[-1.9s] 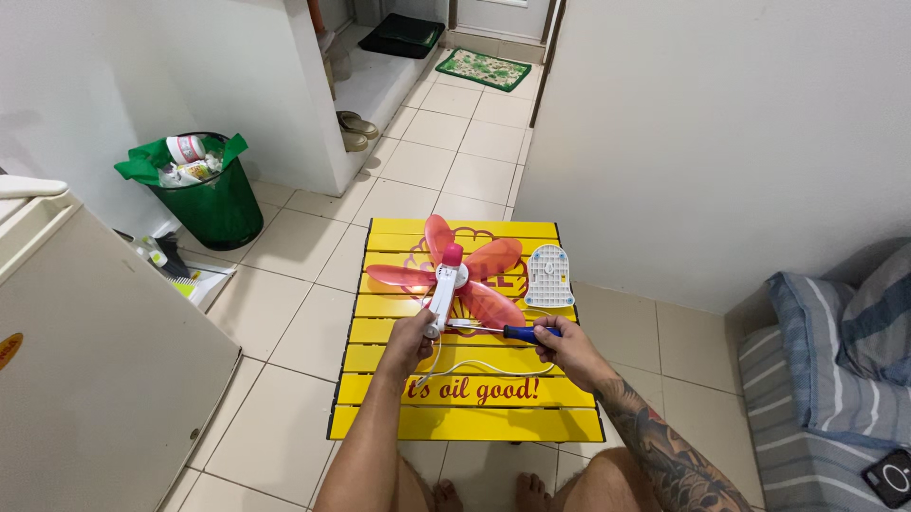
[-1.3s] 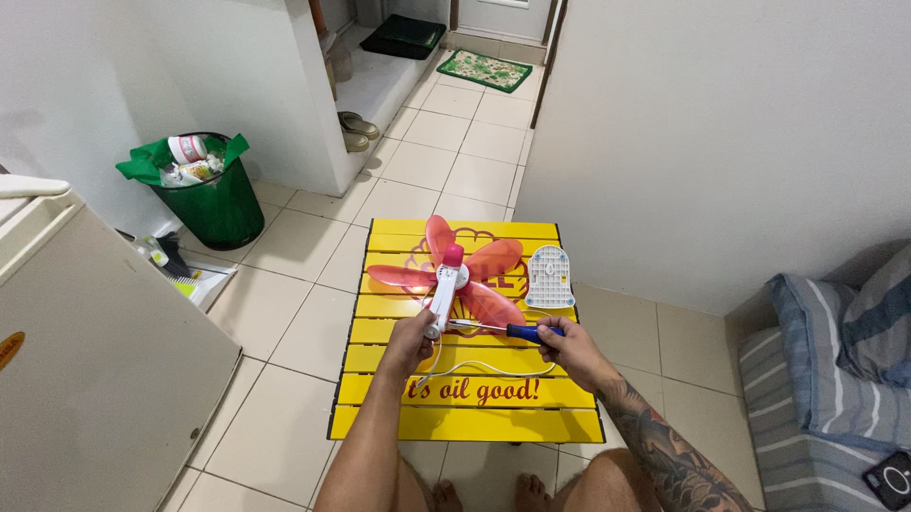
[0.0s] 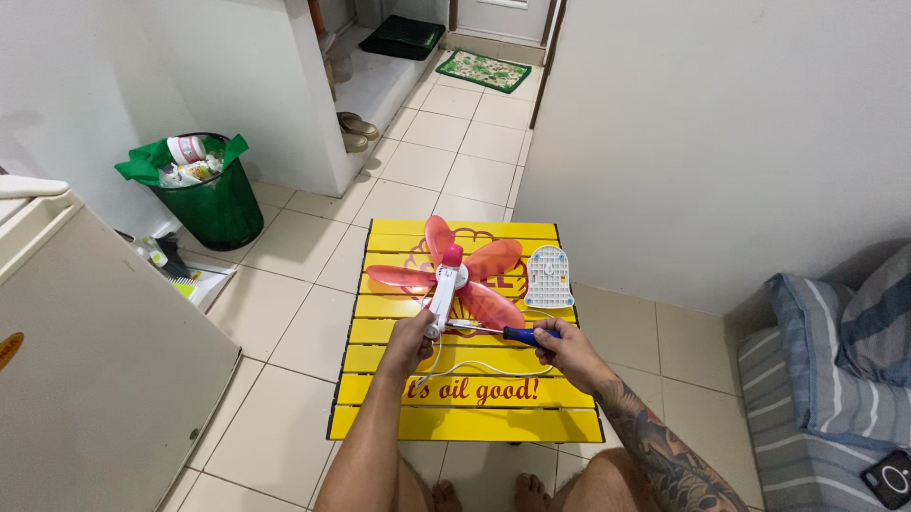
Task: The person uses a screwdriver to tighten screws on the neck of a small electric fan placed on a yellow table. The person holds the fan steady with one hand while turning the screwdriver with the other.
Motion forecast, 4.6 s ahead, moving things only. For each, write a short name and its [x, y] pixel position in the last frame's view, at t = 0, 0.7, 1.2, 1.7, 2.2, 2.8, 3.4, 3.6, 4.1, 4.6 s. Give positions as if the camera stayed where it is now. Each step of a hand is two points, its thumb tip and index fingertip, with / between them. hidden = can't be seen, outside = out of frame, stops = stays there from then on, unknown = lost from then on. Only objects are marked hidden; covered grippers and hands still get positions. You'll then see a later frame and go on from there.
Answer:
right hand: [537, 330]/[533, 328] [537, 340]/[536, 331] [532, 349]/[533, 333] [539, 331]/[533, 333] [538, 337]/[534, 331] [534, 340]/[531, 326] [542, 324]/[541, 320] stops

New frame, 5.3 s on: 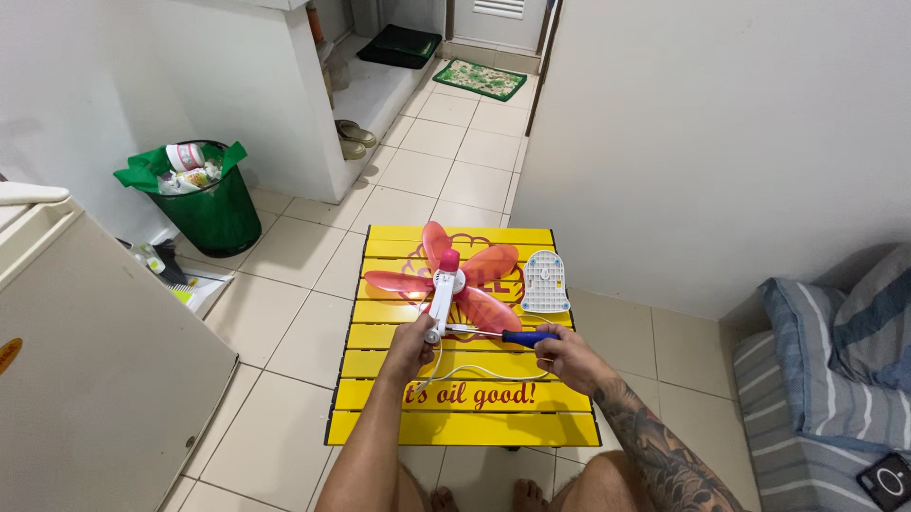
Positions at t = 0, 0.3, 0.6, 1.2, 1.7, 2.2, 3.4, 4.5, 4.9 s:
right hand: [541, 342]/[539, 332] [537, 338]/[536, 341] [546, 325]/[534, 345] [533, 340]/[533, 344] [529, 349]/[529, 340] [537, 346]/[536, 331] [535, 345]/[535, 347] [541, 347]/[537, 336] [515, 347]/[510, 337]

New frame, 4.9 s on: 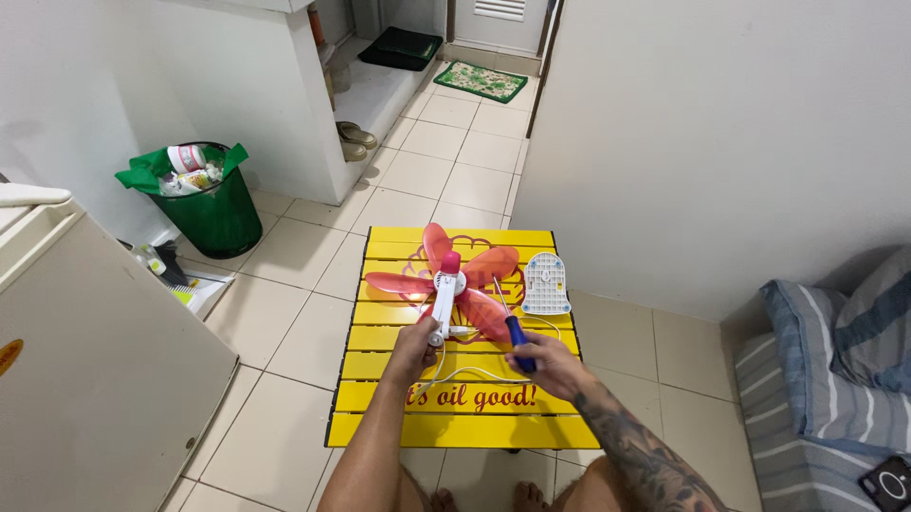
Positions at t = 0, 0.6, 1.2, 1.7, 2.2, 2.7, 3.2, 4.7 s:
small white fan with red blades: [447, 287] [447, 286] [447, 287] [448, 287] [447, 287] [448, 286] [448, 287] [345, 290]
blue-handled screwdriver: [512, 324] [469, 323] [467, 328] [464, 313] [468, 326] [464, 318] [472, 324] [512, 323]
left hand: [435, 322]/[438, 332] [437, 322]/[442, 333] [440, 324]/[442, 336] [439, 324]/[445, 335] [441, 323]/[443, 336] [440, 323]/[442, 338] [440, 322]/[444, 340] [368, 309]/[367, 305]
right hand: [517, 348]/[511, 338] [456, 325]/[456, 339] [457, 332]/[459, 339] [453, 332]/[461, 343] [458, 331]/[457, 339] [453, 332]/[457, 339] [472, 334]/[466, 342] [525, 336]/[522, 321]

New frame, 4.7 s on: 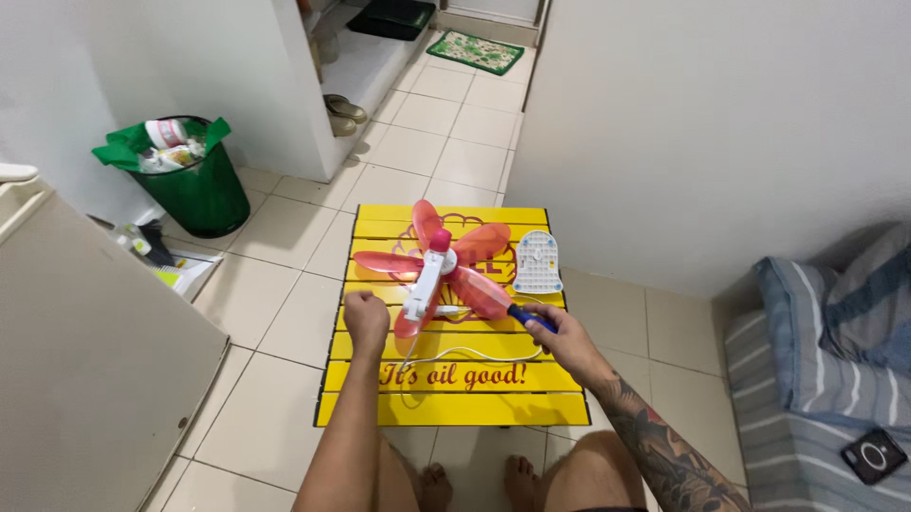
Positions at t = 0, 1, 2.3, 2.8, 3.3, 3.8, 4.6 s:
blue-handled screwdriver: [514, 311] [492, 298] [496, 297] [476, 328] [482, 340] [483, 341] [489, 338]
left hand: [369, 296]/[368, 292] [456, 323]/[452, 311] [450, 290]/[448, 285] [394, 282]/[371, 289] [412, 299]/[422, 311] [417, 302]/[425, 314] [419, 302]/[426, 313]
right hand: [527, 325]/[524, 310] [493, 321]/[492, 310] [499, 322]/[498, 304] [490, 346]/[491, 330] [497, 352]/[496, 338] [499, 353]/[497, 340] [510, 338]/[501, 341]

